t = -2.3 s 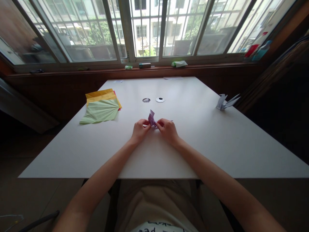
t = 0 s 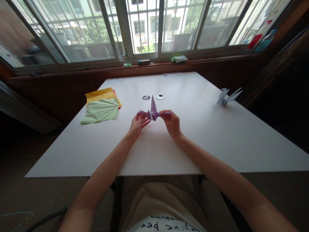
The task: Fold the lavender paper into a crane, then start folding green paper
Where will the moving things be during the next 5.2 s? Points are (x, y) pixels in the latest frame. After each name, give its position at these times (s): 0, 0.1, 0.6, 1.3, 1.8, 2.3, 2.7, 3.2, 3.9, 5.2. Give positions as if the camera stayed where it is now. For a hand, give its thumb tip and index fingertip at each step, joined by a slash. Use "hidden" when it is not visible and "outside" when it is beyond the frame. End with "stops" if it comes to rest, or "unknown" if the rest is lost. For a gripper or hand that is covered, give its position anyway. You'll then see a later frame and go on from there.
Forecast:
left hand: (147, 114)/(146, 114) (147, 114)/(146, 114) (147, 116)/(146, 114) (148, 117)/(147, 114) (149, 119)/(148, 115) (146, 117)/(143, 114) (151, 118)/(150, 115) (155, 118)/(154, 114) (154, 119)/(153, 117) (152, 117)/(150, 114)
right hand: (161, 115)/(161, 114) (161, 114)/(161, 114) (159, 118)/(160, 116) (157, 118)/(157, 120) (158, 119)/(157, 119) (157, 119)/(157, 120) (159, 117)/(159, 119) stops

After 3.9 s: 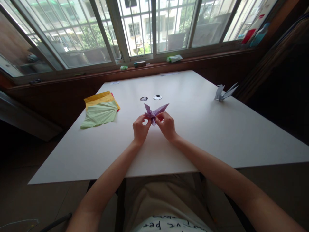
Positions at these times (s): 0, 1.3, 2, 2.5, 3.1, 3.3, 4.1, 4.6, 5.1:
lavender paper crane: (153, 115) (149, 118) (152, 120) (151, 119) (144, 116) (146, 117) (144, 116) (144, 116) (146, 114)
left hand: (152, 120)/(151, 117) (150, 118)/(148, 115) (156, 123)/(153, 117) (152, 119)/(149, 116) (145, 116)/(140, 115) (146, 116)/(142, 116) (145, 116)/(140, 115) (144, 115)/(141, 116) (149, 118)/(145, 116)
right hand: (157, 118)/(157, 119) (157, 118)/(156, 118) (154, 117)/(157, 116) (154, 117)/(156, 113) (150, 127)/(150, 121) (149, 126)/(150, 124) (149, 127)/(147, 121) (151, 124)/(149, 122) (157, 119)/(154, 116)

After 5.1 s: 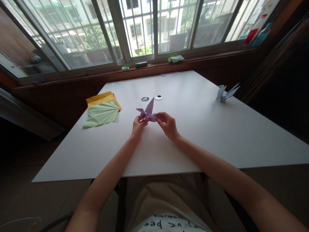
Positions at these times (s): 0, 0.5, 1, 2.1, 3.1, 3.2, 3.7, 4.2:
lavender paper crane: (147, 115) (152, 116) stops
right hand: (158, 119)/(155, 116) (161, 114)/(161, 114) (159, 116)/(160, 111) (153, 121)/(153, 118) stops

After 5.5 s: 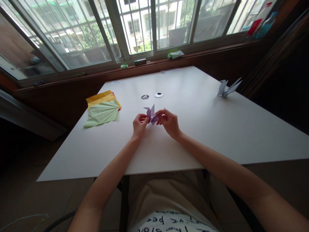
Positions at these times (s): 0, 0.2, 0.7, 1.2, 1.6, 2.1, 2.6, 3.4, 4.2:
left hand: (149, 116)/(147, 117) (149, 116)/(147, 116) (148, 116)/(146, 116) (146, 115)/(145, 116) stops

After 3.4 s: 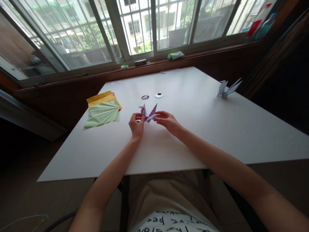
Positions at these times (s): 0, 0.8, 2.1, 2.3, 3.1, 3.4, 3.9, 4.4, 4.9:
lavender paper crane: (148, 117) (148, 117) (149, 118) (149, 118) (150, 117) (151, 117) (152, 116) (157, 120) (158, 121)
left hand: (143, 115)/(142, 116) (144, 116)/(143, 116) (145, 116)/(144, 117) (145, 116)/(144, 117) (147, 117)/(146, 117) (148, 117)/(147, 117) (148, 116)/(147, 116) (152, 118)/(152, 117) (155, 122)/(154, 119)
right hand: (156, 119)/(155, 114) (155, 118)/(155, 117) (154, 123)/(149, 123) (154, 124)/(149, 124) (159, 116)/(160, 109) (160, 115)/(160, 108) (162, 111)/(160, 112) (164, 110)/(164, 110) (166, 109)/(166, 104)

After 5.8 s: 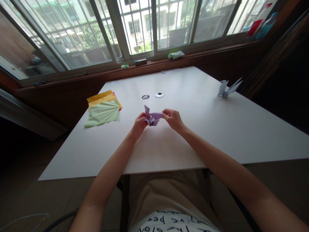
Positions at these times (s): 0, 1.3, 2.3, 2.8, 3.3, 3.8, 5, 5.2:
left hand: (149, 119)/(149, 117) (145, 115)/(143, 113) (148, 116)/(147, 115) stops
right hand: (162, 115)/(160, 116) (158, 116)/(154, 123) (156, 125)/(154, 121) (157, 121)/(154, 122) (156, 122)/(153, 124) (155, 125)/(153, 124) stops

